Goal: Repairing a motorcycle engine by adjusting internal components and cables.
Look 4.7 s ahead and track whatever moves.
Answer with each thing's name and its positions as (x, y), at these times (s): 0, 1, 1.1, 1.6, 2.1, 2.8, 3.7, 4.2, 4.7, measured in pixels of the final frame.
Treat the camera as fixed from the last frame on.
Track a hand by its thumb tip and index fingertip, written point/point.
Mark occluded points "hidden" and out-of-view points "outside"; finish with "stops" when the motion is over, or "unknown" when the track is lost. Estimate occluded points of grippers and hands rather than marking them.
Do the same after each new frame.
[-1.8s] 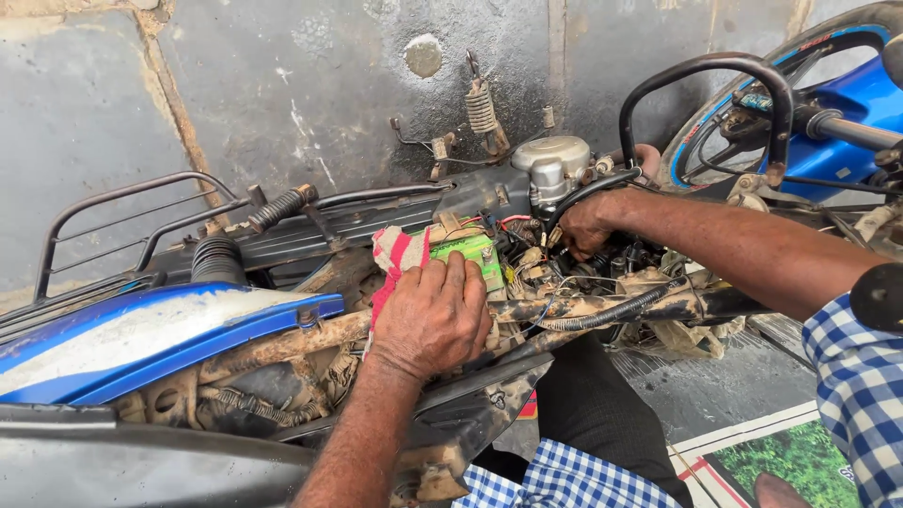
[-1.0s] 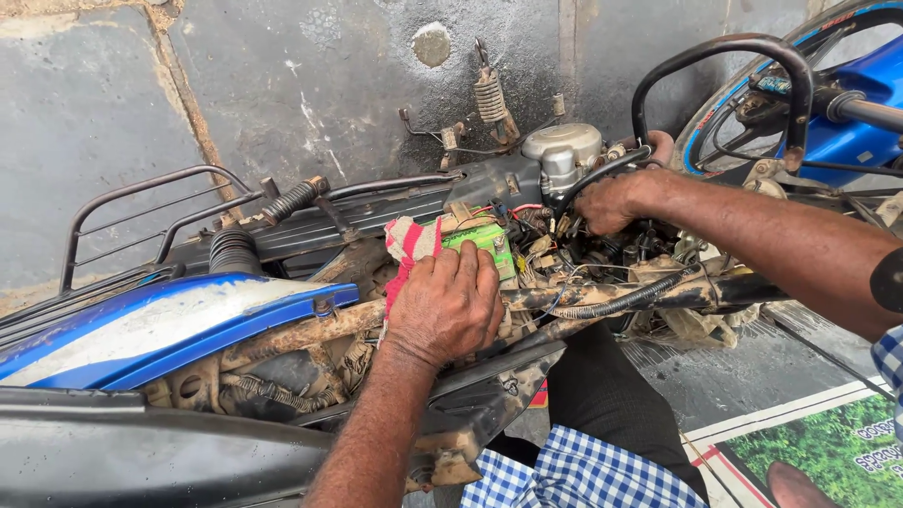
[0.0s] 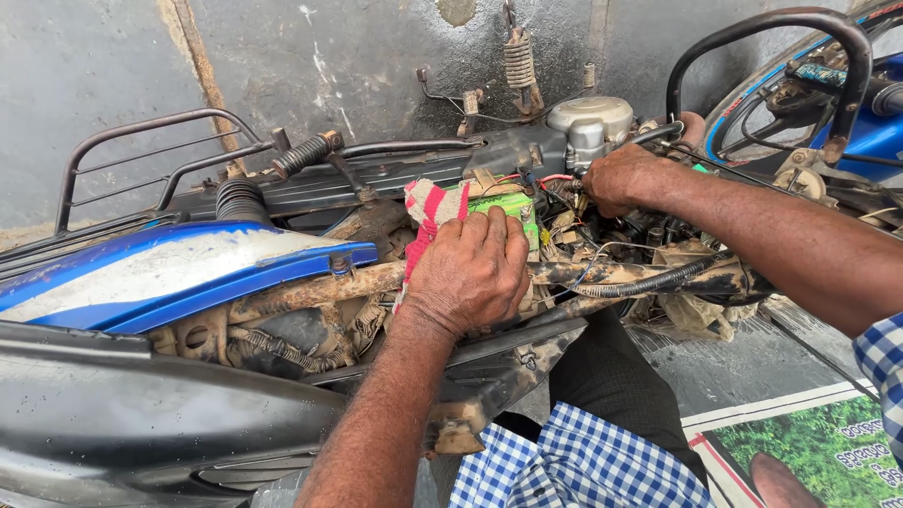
small metal wrench: hidden hidden hidden hidden hidden (607, 204) (590, 197) hidden hidden
right hand: (614, 204)/(612, 197) (623, 201)/(628, 204) (635, 213)/(641, 216) (621, 192)/(619, 190) (620, 188)/(628, 186) (635, 208)/(640, 212) (613, 177)/(622, 180) (611, 193)/(609, 189) (637, 197)/(628, 200)

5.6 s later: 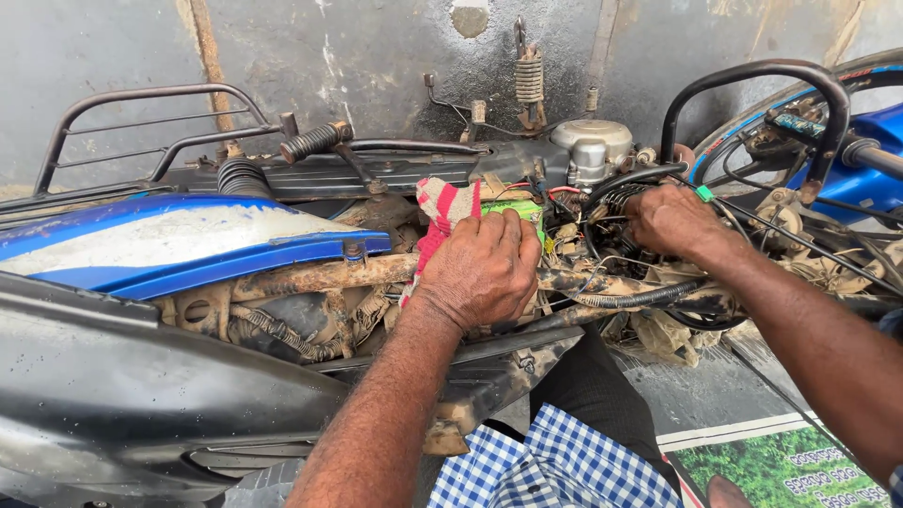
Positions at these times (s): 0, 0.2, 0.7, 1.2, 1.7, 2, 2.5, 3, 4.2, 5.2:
right hand: (641, 223)/(635, 221) (625, 212)/(625, 212) (611, 204)/(607, 199) (604, 209)/(608, 208) (610, 218)/(616, 216) (632, 233)/(637, 240) (616, 214)/(621, 211) (613, 216)/(615, 213) (627, 223)/(632, 231) (637, 232)/(641, 237)

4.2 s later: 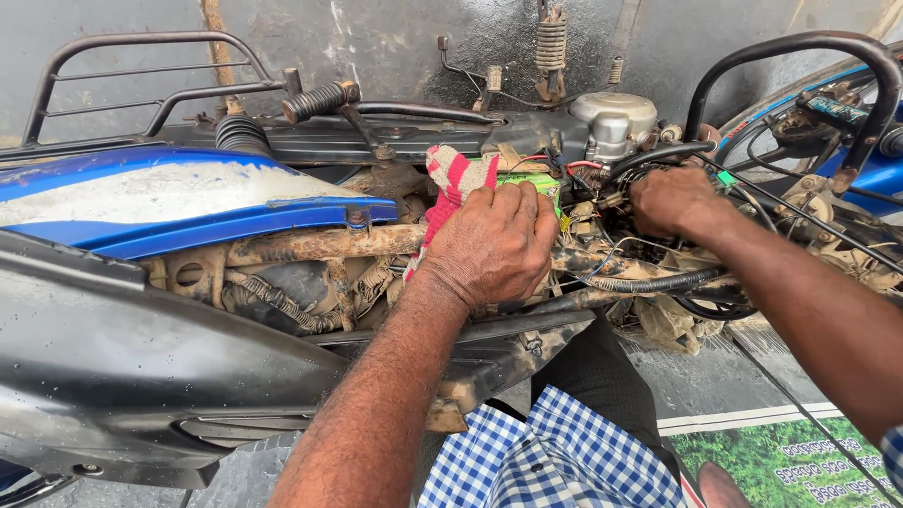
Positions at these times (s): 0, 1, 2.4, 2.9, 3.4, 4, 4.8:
right hand: (645, 208)/(650, 216) (654, 218)/(658, 223) (635, 200)/(641, 198) (621, 202)/(630, 199) (648, 222)/(657, 221) (635, 205)/(638, 191) (635, 204)/(644, 190)

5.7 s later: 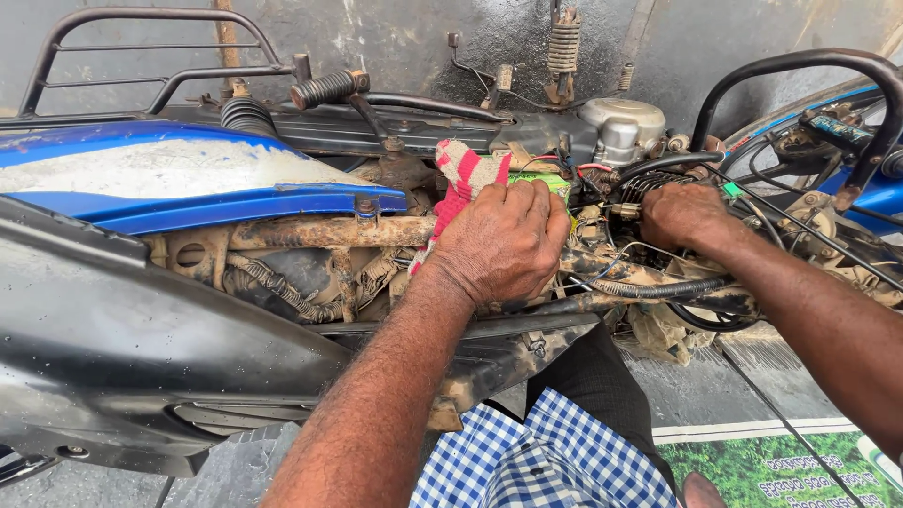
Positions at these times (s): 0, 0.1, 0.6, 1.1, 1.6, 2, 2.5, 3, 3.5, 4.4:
small metal wrench: (625, 210) (623, 204) hidden hidden hidden hidden hidden (620, 213) (615, 209) (608, 202)
right hand: (648, 223)/(656, 216) (647, 218)/(652, 214) (633, 205)/(641, 200) (637, 210)/(637, 207) (632, 203)/(636, 201) (633, 213)/(641, 214) (632, 209)/(639, 210) (644, 222)/(648, 221) (653, 208)/(648, 202) (634, 202)/(637, 199)

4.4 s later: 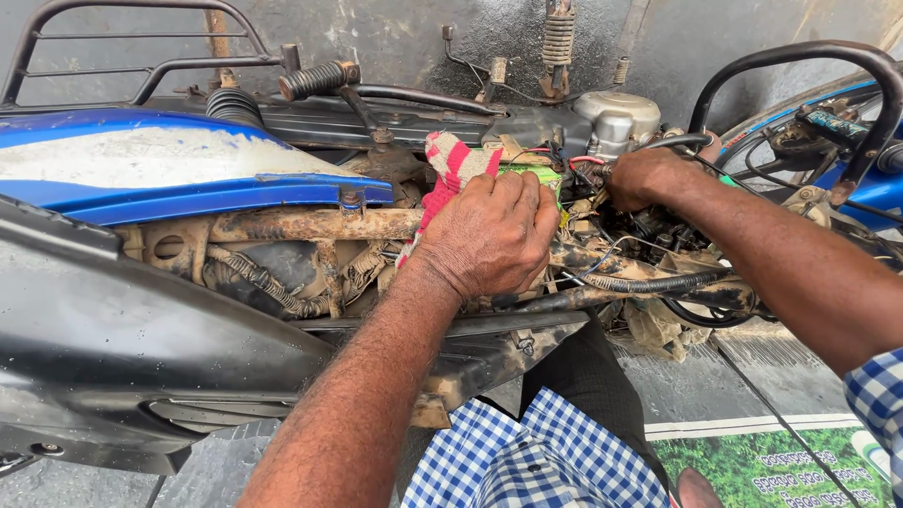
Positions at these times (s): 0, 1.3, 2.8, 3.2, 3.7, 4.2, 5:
small metal wrench: (601, 198) (607, 197) hidden hidden (614, 204) (625, 201) (610, 196)
right hand: (627, 198)/(630, 195) (635, 207)/(637, 199) (627, 203)/(629, 199) (620, 193)/(620, 191) (636, 213)/(640, 214) (641, 203)/(642, 203) (638, 200)/(637, 199)

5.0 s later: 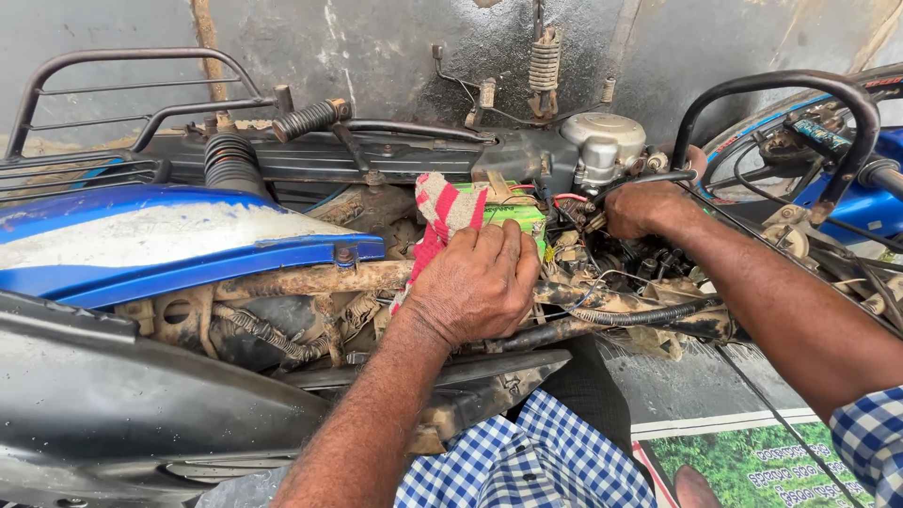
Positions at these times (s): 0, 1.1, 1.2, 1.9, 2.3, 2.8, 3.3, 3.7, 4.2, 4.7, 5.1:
right hand: (623, 227)/(623, 224) (606, 233)/(605, 219) (606, 230)/(604, 218) (606, 221)/(595, 213) (594, 225)/(592, 209) (600, 225)/(599, 218) (596, 219)/(599, 212) (606, 223)/(611, 212) (605, 221)/(603, 220) stops

